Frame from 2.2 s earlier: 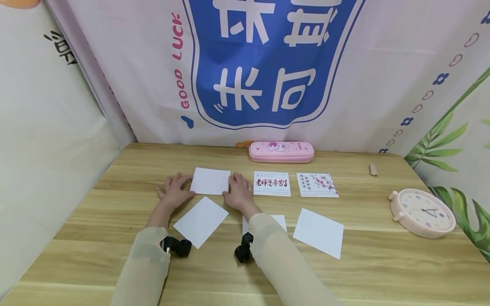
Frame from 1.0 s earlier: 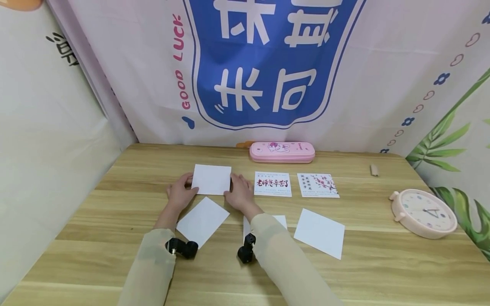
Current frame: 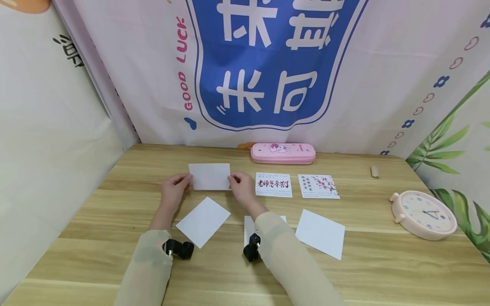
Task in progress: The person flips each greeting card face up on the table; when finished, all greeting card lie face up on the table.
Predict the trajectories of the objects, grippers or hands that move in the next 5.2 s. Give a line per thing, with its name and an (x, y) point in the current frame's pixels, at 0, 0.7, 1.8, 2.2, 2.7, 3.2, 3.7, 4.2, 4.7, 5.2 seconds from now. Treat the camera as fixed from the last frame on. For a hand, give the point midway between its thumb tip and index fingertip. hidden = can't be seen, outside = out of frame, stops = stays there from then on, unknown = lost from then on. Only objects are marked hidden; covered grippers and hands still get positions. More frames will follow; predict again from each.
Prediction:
white greeting card with red calligraphy: (210, 177) (211, 178) (219, 175) (224, 175) (227, 181) stops
left hand: (185, 175) (185, 175) (201, 180) (205, 180) (207, 183) (208, 185) (206, 185) (207, 185) (201, 179) (208, 173)
right hand: (221, 178) (222, 177) (227, 177) (232, 179) (234, 184) (234, 186) (234, 187) (234, 185) (234, 178) (261, 167)

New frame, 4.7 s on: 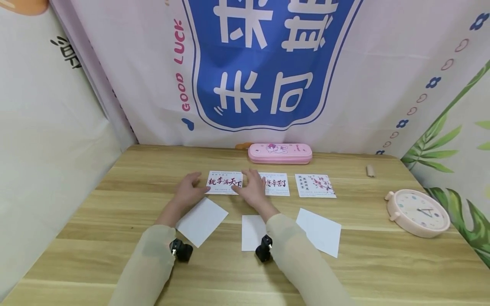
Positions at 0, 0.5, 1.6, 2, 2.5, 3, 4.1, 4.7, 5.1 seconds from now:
left hand: (199, 180) (206, 173) (285, 203) (296, 213) unknown
right hand: (231, 178) (258, 166) (322, 210) (328, 220) (324, 229) (326, 231) (329, 232) stops

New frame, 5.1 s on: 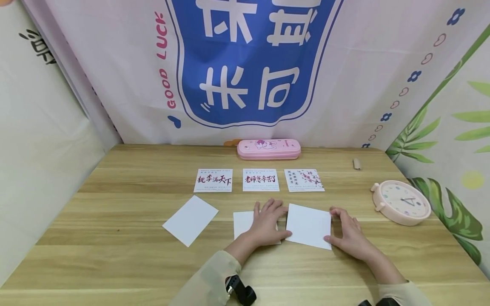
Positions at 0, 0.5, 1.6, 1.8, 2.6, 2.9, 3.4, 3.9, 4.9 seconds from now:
sunflower greeting card: (309, 226) (308, 223) (312, 214) (310, 214) (309, 209) (311, 208) (316, 208) (319, 215) (313, 216)
left hand: (283, 220) (282, 220) (282, 211) (282, 211) (285, 210) (288, 213) (293, 212) (294, 218) (290, 217)
right hand: (320, 223) (319, 221) (327, 211) (322, 214) (320, 213) (320, 214) (327, 215) (329, 221) (324, 221)

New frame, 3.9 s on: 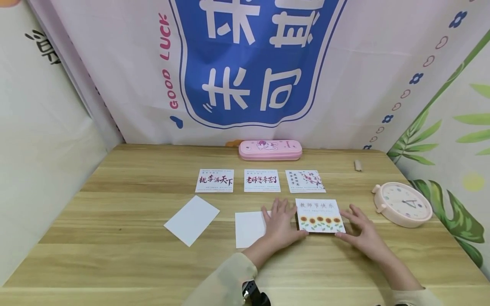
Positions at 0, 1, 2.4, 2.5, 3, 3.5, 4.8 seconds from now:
left hand: (295, 218) (292, 218) (292, 215) (290, 213) (273, 201) (246, 201) (234, 220)
right hand: (330, 222) (325, 223) (327, 220) (329, 218) (319, 203) (291, 203) (267, 218)

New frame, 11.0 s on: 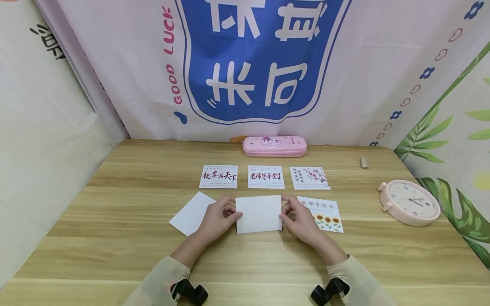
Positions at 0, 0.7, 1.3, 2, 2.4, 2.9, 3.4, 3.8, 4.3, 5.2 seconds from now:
peach greeting card: (259, 214) (260, 208) (261, 204) (260, 202) (262, 202) (267, 199) (271, 208) stops
left hand: (234, 209) (234, 206) (233, 200) (238, 203) (241, 204) (244, 204) (247, 212) stops

